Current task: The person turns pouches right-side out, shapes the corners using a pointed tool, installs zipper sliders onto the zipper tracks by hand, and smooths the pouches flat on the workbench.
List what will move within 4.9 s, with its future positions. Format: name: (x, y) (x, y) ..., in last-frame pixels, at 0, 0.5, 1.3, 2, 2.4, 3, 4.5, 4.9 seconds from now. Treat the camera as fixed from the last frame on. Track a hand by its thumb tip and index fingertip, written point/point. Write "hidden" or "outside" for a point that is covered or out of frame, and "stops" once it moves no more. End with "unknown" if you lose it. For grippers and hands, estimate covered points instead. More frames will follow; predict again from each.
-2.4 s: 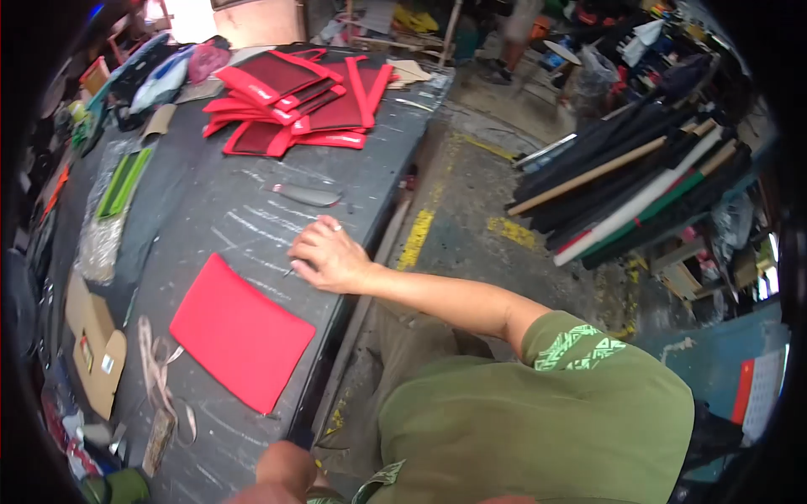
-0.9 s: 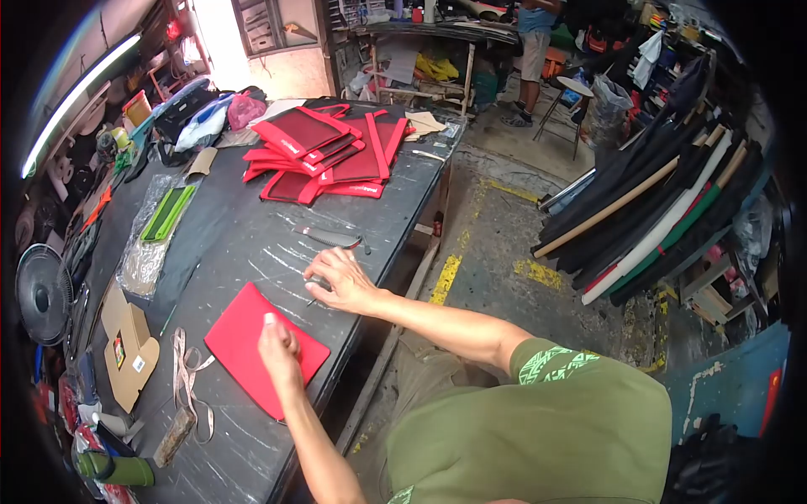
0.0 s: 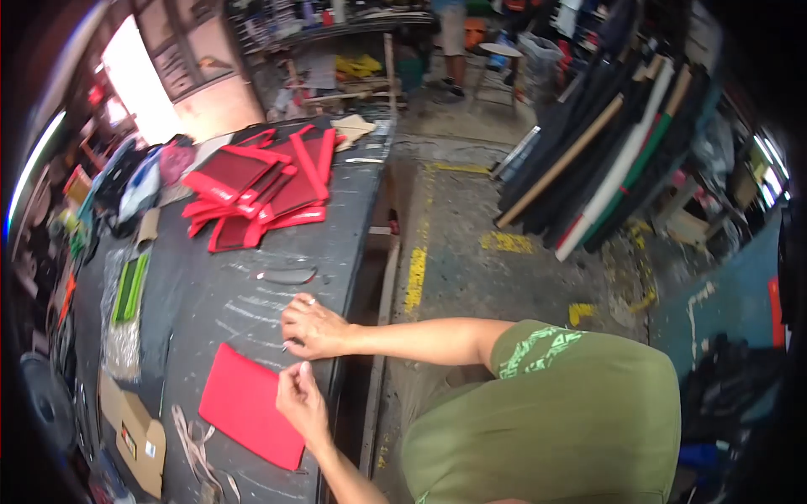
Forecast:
left hand: (305, 365)/(305, 371) (302, 353)/(299, 359) (213, 374)/(211, 380) (197, 386)/(194, 369) (199, 394)/(198, 376) (204, 391)/(203, 374) (298, 383)/(278, 374) (299, 383)/(279, 375)
right hand: (290, 346)/(293, 338) (291, 343)/(293, 335) (209, 373)/(224, 373) (208, 353)/(212, 356) (208, 342)/(208, 334) (220, 349)/(228, 348) (287, 349)/(283, 344) (287, 346)/(285, 341)

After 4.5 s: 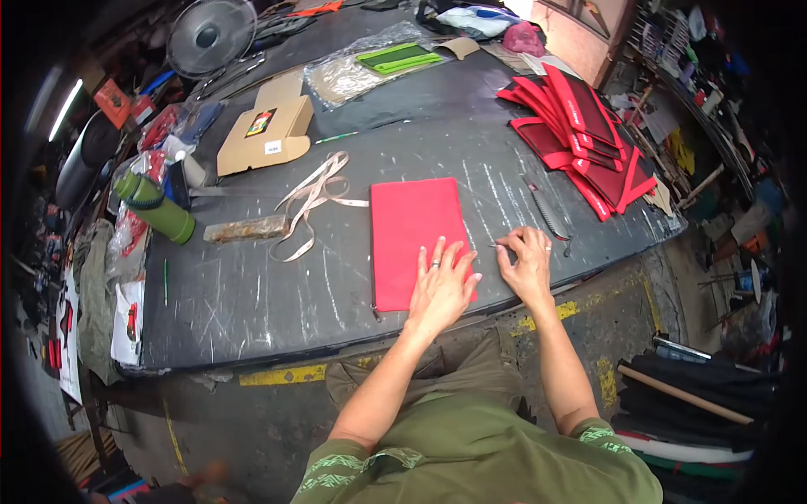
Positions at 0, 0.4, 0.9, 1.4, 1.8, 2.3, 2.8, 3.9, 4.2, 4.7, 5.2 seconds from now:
blue-handled pointed tool: (504, 244) (507, 247) (514, 257) (508, 249) (509, 248) (528, 257) (684, 315) (684, 315) (684, 315) (522, 250) (517, 247)
left hand: (477, 277)/(472, 252) (478, 278)/(471, 254) (468, 270)/(468, 244) (465, 308)/(469, 293) (469, 298)/(471, 286) (462, 244)/(466, 237) outside/(690, 212) outside/(618, 284) outside/(602, 234) (404, 327)/(360, 279) (402, 315)/(366, 277)
right hand: (501, 251)/(503, 244) (502, 249)/(505, 245) (504, 250)/(509, 247) (503, 249)/(507, 247) (502, 250)/(507, 245) (521, 279)/(524, 273) (747, 354)/(760, 293) unknown

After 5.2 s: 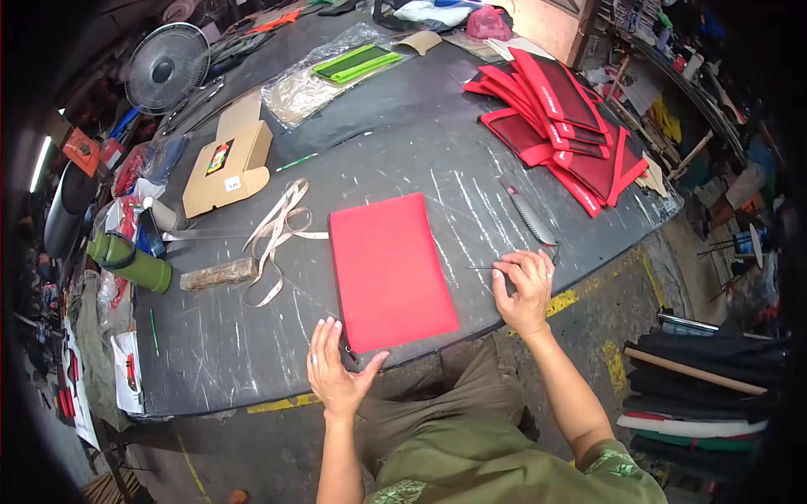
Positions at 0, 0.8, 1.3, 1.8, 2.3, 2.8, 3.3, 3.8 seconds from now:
left hand: (380, 353)/(334, 322) (432, 338)/(436, 325) (430, 340)/(430, 331) (434, 352)/(434, 343) (437, 323)/(434, 319) (444, 329)/(439, 320) (465, 351)/(453, 313) (453, 328)/(430, 288)

